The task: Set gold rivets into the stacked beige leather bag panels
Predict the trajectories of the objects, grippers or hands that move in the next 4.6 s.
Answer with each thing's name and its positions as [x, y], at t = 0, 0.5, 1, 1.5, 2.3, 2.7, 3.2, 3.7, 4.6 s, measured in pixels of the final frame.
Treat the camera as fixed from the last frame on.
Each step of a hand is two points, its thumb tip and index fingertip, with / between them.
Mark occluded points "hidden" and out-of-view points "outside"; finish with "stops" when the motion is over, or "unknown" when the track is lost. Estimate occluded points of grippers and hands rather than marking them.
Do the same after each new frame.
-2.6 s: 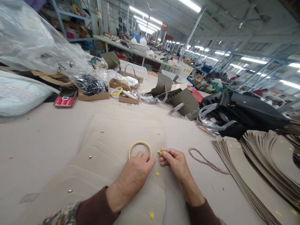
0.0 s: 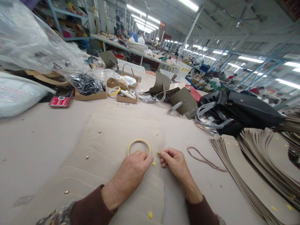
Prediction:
yellow tape roll: [139, 150] [136, 148] [136, 149] [141, 149] [142, 150] [137, 148] [135, 149] [136, 146] [136, 143]
left hand: [146, 162]/[147, 166] [144, 159]/[146, 161] [146, 156]/[147, 161] [149, 159]/[156, 147] [149, 159]/[150, 165] [144, 159]/[146, 162] [142, 160]/[145, 161] [145, 155]/[149, 155] [147, 152]/[147, 158]
right hand: [161, 152]/[160, 155] [160, 152]/[161, 151] [158, 154]/[156, 157] [157, 159]/[153, 156] [159, 150]/[159, 154] [158, 146]/[158, 150] [159, 147]/[159, 152] [155, 159]/[155, 164] [155, 150]/[153, 153]

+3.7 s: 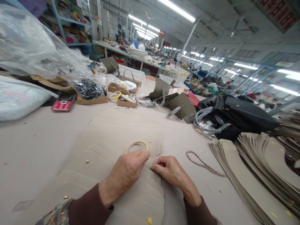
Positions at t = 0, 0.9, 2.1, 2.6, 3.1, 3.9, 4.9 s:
yellow tape roll: [136, 150] [136, 147] [127, 149] [127, 149] [131, 149] [134, 148] [131, 149]
left hand: [145, 159]/[149, 159] [147, 156]/[146, 162] [135, 159]/[136, 163] [135, 160]/[137, 163] [138, 160]/[143, 161] [142, 159]/[144, 162] [138, 161]/[140, 164]
right hand: [154, 164]/[154, 168] [154, 154]/[153, 157] [150, 162]/[151, 167] [153, 163]/[153, 167] [150, 167]/[153, 176] [152, 159]/[147, 161] [152, 152]/[152, 153]

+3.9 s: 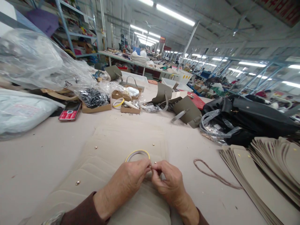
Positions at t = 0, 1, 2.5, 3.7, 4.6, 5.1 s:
left hand: [146, 169]/[148, 174] [142, 171]/[145, 175] [141, 170]/[144, 174] [146, 168]/[152, 158] [146, 170]/[148, 178] [141, 168]/[144, 170]
right hand: [157, 170]/[152, 173] [156, 161]/[156, 162] [158, 160]/[161, 162] [156, 168]/[152, 165] [154, 165]/[154, 169] [155, 164]/[156, 168]

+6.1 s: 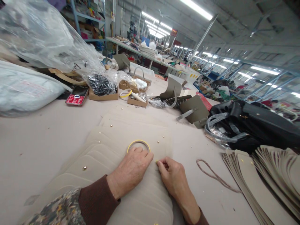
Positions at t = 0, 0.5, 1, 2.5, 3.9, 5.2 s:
yellow tape roll: [139, 149] [143, 149] [146, 150] [141, 150] [151, 148] [146, 143]
left hand: [145, 161]/[148, 165] [152, 161]/[159, 155] [154, 163]/[158, 159] [147, 163]/[151, 166] [159, 160]/[160, 165] [154, 156]/[159, 151]
right hand: [159, 162]/[158, 167] [161, 165]/[159, 172] [162, 163]/[157, 165] [161, 150]/[159, 153] [165, 154]/[165, 159] [166, 152]/[165, 155]

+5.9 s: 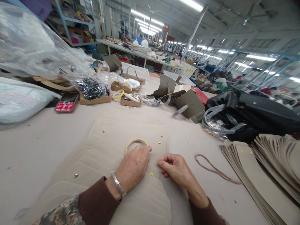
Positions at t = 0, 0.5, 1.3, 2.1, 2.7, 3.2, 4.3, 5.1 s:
yellow tape roll: [136, 148] [136, 148] [139, 145] [145, 150] [142, 147] [139, 147] [145, 150] [149, 152]
left hand: [147, 158]/[151, 152] [148, 157]/[151, 155] [149, 155]/[153, 155] [154, 160]/[156, 159] [150, 159]/[151, 164] [144, 159]/[149, 162] [154, 160]/[160, 148] [155, 162]/[156, 169]
right hand: [160, 163]/[160, 167] [161, 162]/[161, 160] [158, 165]/[163, 180] [162, 160]/[157, 163] [163, 152]/[163, 156] [161, 155]/[160, 158] [162, 160]/[158, 156] [164, 156]/[164, 161]

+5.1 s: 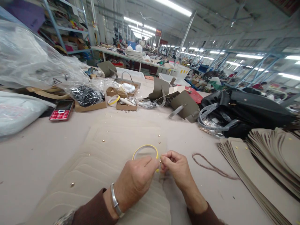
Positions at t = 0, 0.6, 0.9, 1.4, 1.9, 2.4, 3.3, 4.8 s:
yellow tape roll: [145, 155] [140, 151] [140, 151] [139, 151] [143, 148] [144, 152] [139, 150] [136, 150]
left hand: [152, 164]/[153, 171] [148, 163]/[151, 165] [148, 162]/[150, 165] [149, 161]/[151, 165] [147, 159]/[156, 158] [153, 162]/[159, 156] [144, 161]/[148, 163] [145, 159]/[147, 163]
right hand: [161, 157]/[161, 162] [161, 162]/[162, 167] [161, 163]/[161, 169] [163, 164]/[161, 168] [158, 166]/[161, 175] [160, 162]/[156, 165] [160, 153]/[160, 158] [159, 153]/[158, 156]

